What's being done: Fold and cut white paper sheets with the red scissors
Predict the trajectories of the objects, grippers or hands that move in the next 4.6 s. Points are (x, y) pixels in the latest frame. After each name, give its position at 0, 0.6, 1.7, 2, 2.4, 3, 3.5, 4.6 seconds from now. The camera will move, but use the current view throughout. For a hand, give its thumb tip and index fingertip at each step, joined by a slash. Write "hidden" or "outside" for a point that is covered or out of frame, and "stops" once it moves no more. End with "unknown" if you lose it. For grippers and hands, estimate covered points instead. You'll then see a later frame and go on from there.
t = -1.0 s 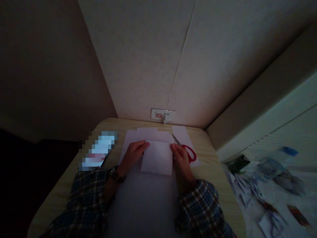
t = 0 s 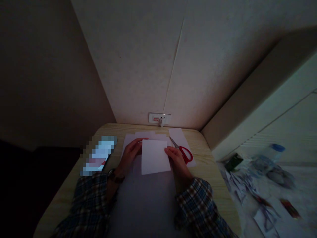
folded white paper sheet: (155, 157) (155, 155) (160, 146) (156, 139) (149, 136) (154, 149) stops
left hand: (143, 143)/(147, 139) (143, 143)/(146, 139) (153, 154)/(154, 154) (145, 146)/(147, 145) (138, 141)/(140, 143) (142, 145)/(143, 145) (136, 138)/(141, 132) (146, 145)/(142, 133)
right hand: (165, 149)/(162, 154) (166, 149)/(162, 151) (171, 145)/(167, 144) (174, 144)/(170, 141) (171, 146)/(163, 144) (167, 157)/(163, 145) (163, 152)/(161, 151) (159, 155)/(158, 150)

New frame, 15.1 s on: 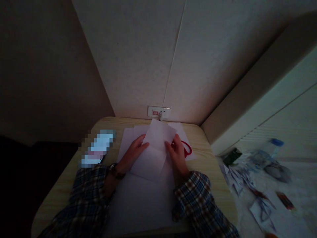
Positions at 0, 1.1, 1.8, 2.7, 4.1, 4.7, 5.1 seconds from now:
folded white paper sheet: (154, 150) (154, 151) (150, 158) (154, 157) (154, 157) (153, 155) (155, 155)
left hand: (151, 142)/(152, 136) (159, 150)/(160, 144) (151, 141)/(154, 141) (154, 152)/(160, 150) (160, 153)/(161, 147) (153, 143)/(155, 148) (157, 149)/(159, 147)
right hand: (167, 141)/(166, 134) (162, 147)/(159, 133) (160, 150)/(162, 132) (164, 142)/(163, 146) (161, 144)/(158, 146) stops

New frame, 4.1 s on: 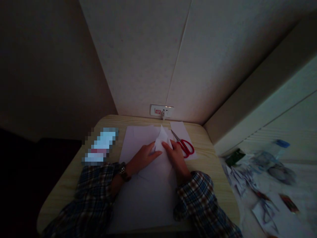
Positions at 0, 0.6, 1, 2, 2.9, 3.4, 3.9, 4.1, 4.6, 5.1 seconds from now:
folded white paper sheet: (157, 156) (156, 154) (157, 153) (155, 152) (157, 152) (156, 149) stops
left hand: (162, 152)/(163, 146) (156, 142)/(157, 147) (160, 148)/(161, 146) (153, 138)/(151, 147) (160, 147)/(152, 134) (155, 141)/(150, 145) (154, 139)/(147, 143) (153, 138)/(148, 137) (151, 137)/(151, 134) (151, 138)/(151, 142)
right hand: (163, 142)/(160, 144) (163, 142)/(161, 145) (163, 142)/(161, 144) (168, 140)/(166, 149) (168, 141)/(165, 148) (167, 141)/(166, 149) (163, 144)/(163, 148) (164, 143)/(165, 149) (165, 143)/(164, 148) (166, 142)/(167, 151)

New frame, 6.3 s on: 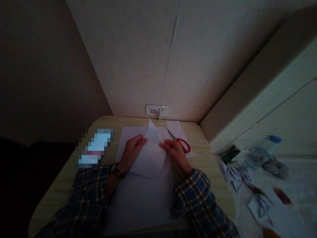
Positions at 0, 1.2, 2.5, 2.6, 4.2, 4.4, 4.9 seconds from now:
folded white paper sheet: (150, 152) (153, 169) (152, 159) (154, 162) (152, 160) (151, 159) (147, 164)
left hand: (148, 140)/(144, 146) (158, 153)/(153, 158) unknown
right hand: (160, 144)/(162, 150) (167, 138)/(168, 146) (162, 146)/(161, 148) (163, 146)/(162, 148) (172, 150)/(168, 142) (156, 138)/(156, 144) (150, 152)/(157, 157)

